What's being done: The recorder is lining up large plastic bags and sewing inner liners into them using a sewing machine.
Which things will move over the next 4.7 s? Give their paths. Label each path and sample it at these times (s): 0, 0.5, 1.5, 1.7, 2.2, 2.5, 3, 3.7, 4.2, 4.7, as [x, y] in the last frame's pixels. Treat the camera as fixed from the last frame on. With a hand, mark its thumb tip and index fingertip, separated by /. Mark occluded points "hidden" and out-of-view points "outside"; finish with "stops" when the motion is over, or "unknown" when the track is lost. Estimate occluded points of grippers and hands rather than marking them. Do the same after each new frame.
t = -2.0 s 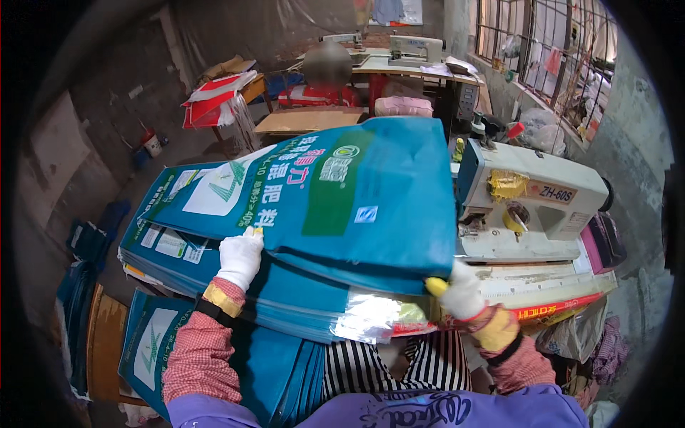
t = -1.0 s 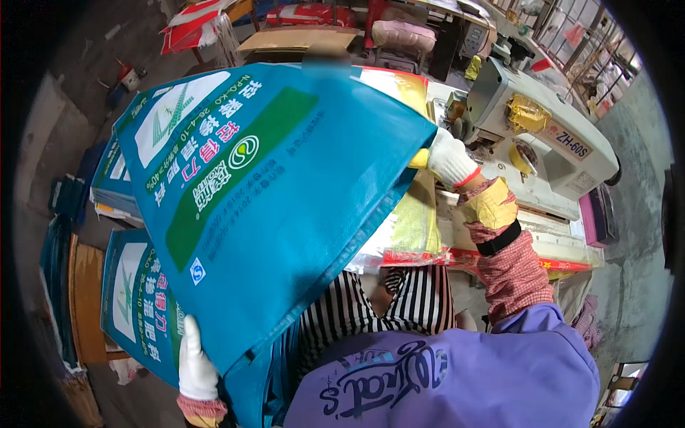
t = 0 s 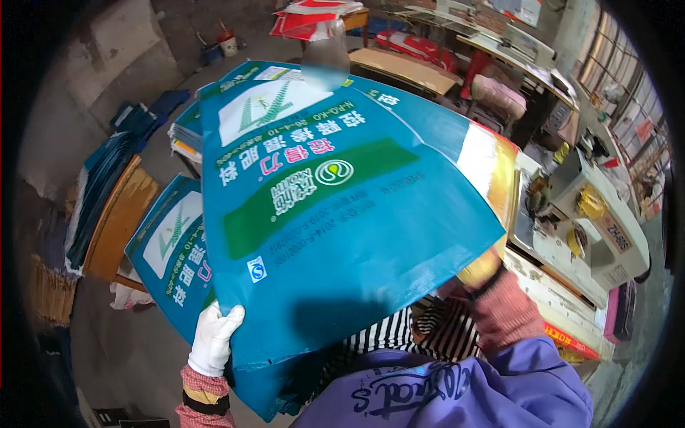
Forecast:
teal printed fertilizer bag: [321, 198] [318, 199] [232, 288] [240, 280] [374, 291] stops
clear plastic liner: [478, 155] [478, 155] [478, 155] [478, 155] [478, 155] [445, 207] [436, 206] [436, 203] [438, 204] [415, 154]
left hand: [239, 305]/[245, 299] [242, 243]/[246, 253] [228, 358]/[227, 368] [240, 346]/[232, 355] [412, 239]/[405, 222] [435, 216]/[433, 210] [455, 182]/[448, 176] [449, 181]/[439, 184] [451, 185]/[446, 187] [389, 116]/[378, 117]
right hand: [427, 280]/[418, 267] [454, 197]/[447, 177] [339, 250]/[345, 245] [367, 275]/[370, 267] [378, 317]/[380, 308] [479, 207]/[467, 215] [433, 160]/[439, 173] [455, 211]/[455, 215] [439, 171]/[434, 192] [458, 213]/[458, 207]

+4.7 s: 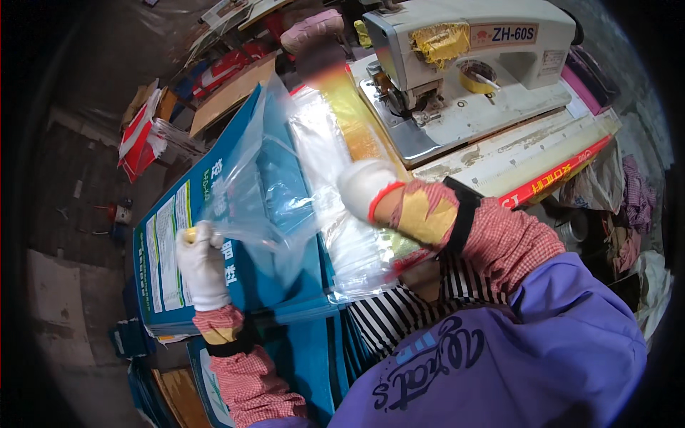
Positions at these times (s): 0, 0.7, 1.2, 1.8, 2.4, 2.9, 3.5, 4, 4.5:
teal printed fertilizer bag: [236, 219] [231, 262] [250, 280] [231, 260] [262, 246] [263, 248] [308, 293] [346, 265] [348, 262]
clear plastic liner: [268, 193] [260, 265] [302, 246] [258, 242] [328, 172] [322, 171] [361, 174] [410, 191] [405, 197]
left hand: [203, 223]/[201, 232] [190, 324]/[187, 333] [290, 188]/[292, 148] [205, 125]/[209, 110] [231, 21]/[229, 23] [251, 20]/[249, 21] [329, 85]/[325, 85] [352, 104]/[364, 91] [367, 120]/[364, 121]
right hand: [341, 197]/[339, 188] [270, 155]/[264, 174] [250, 203]/[258, 177] [245, 275]/[247, 258] [385, 250]/[387, 238] [401, 186]/[399, 171] [414, 237]/[405, 227] [489, 250]/[479, 235] [489, 256]/[483, 254]

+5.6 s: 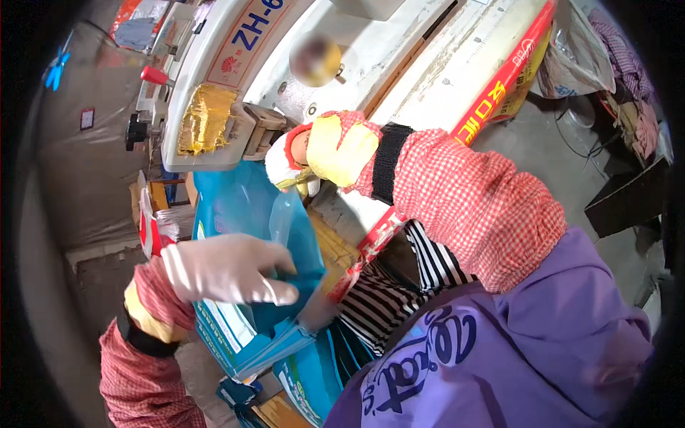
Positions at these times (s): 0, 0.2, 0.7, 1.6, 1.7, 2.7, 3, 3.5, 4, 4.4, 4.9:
teal printed fertilizer bag: [252, 230] [245, 236] [231, 257] [195, 228] [190, 211] [227, 261] [204, 233] [219, 254] [182, 221] [174, 242] [185, 286]
clear plastic liner: [257, 209] [250, 219] [278, 232] [246, 197] [237, 203] [247, 222] [240, 207] [262, 237] [229, 202] [214, 231] hidden
left hand: [307, 313]/[293, 277] [299, 329]/[294, 282] [354, 367]/[345, 361] [311, 312]/[292, 306] [268, 314]/[248, 306] [358, 359]/[344, 359] [360, 321]/[348, 312] [325, 362]/[312, 359] [285, 209]/[283, 213] [236, 304]/[235, 305] [217, 329]/[175, 308]
right hand: [273, 164]/[267, 161] [262, 173]/[257, 174] [297, 233]/[302, 226] [253, 231]/[265, 224] [266, 229]/[277, 222] [293, 222]/[293, 217] [300, 197]/[297, 203] [311, 200]/[323, 202] [276, 199]/[268, 190] [273, 203]/[256, 185] [239, 274]/[243, 258]

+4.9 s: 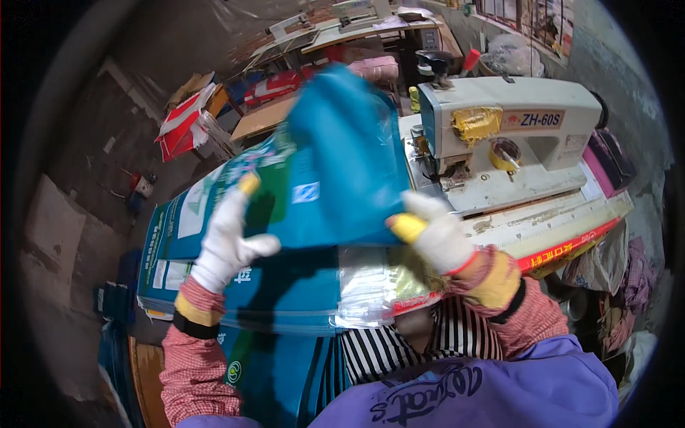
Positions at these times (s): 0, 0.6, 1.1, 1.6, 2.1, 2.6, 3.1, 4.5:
teal printed fertilizer bag: [305, 177] [294, 198] [266, 271] [274, 277] [266, 287] [247, 294] [217, 305] [245, 335]
clear plastic liner: hidden hidden [295, 344] [319, 341] hidden hidden hidden hidden
left hand: [280, 242]/[254, 180] [248, 263]/[250, 255] [194, 333]/[196, 321] [178, 322]/[176, 310] [292, 390]/[260, 381] [302, 391]/[304, 400] [296, 380]/[297, 378] [291, 422]/[293, 420]
right hand: [391, 221]/[399, 214] [412, 242]/[410, 232] [363, 257]/[356, 231] [400, 265]/[398, 258] [356, 276]/[339, 261] [346, 290]/[327, 280] [282, 309]/[265, 303] [389, 266]/[369, 246]

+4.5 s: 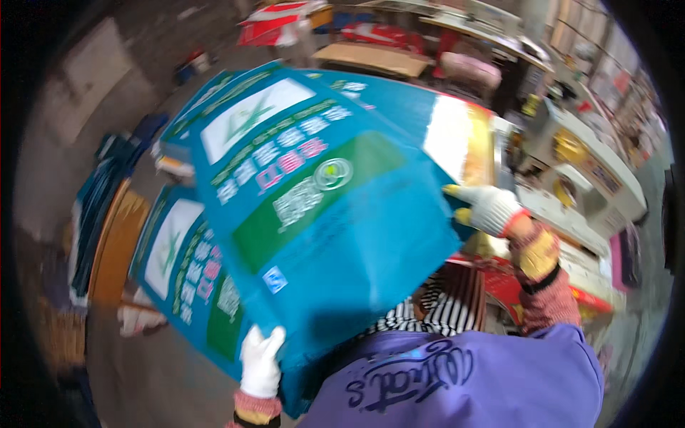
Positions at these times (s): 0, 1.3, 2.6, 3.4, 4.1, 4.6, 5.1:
teal printed fertilizer bag: [316, 198] [244, 278] [229, 211] stops
clear plastic liner: [447, 134] [447, 134] [447, 134] [442, 166] [423, 179] [428, 182] [430, 183]
left hand: [281, 330]/[282, 329] [268, 372]/[244, 374] [541, 268]/[533, 260] [430, 189]/[439, 179] [368, 112]/[366, 116] [383, 132]/[380, 125] [386, 132]/[382, 130]
right hand: [455, 215]/[444, 190] [355, 265]/[358, 263] [402, 320]/[392, 302] [455, 207]/[449, 191] [435, 131]/[449, 130] [415, 123]/[419, 108] [413, 140]/[419, 126]

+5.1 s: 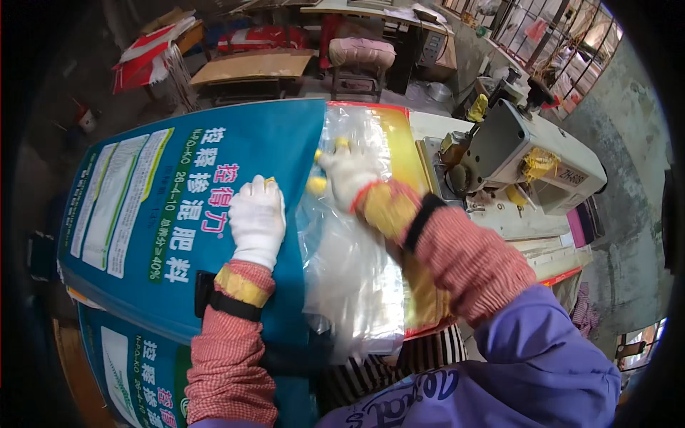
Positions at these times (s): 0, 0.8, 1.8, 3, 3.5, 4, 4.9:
clear plastic liner: [351, 235] [353, 236] [335, 229] [324, 216] [326, 218] [336, 224] [336, 230]
left hand: [276, 192]/[271, 190] [278, 193]/[273, 191] [273, 194]/[267, 194] [261, 212]/[258, 208] [267, 211]/[262, 206] [262, 222]/[256, 217] [299, 218]/[296, 220]
right hand: [315, 190]/[317, 165] [327, 185]/[338, 157] [331, 214]/[348, 191] [282, 290]/[279, 234] [305, 316]/[294, 270] [315, 309]/[301, 280] [329, 342]/[322, 338]

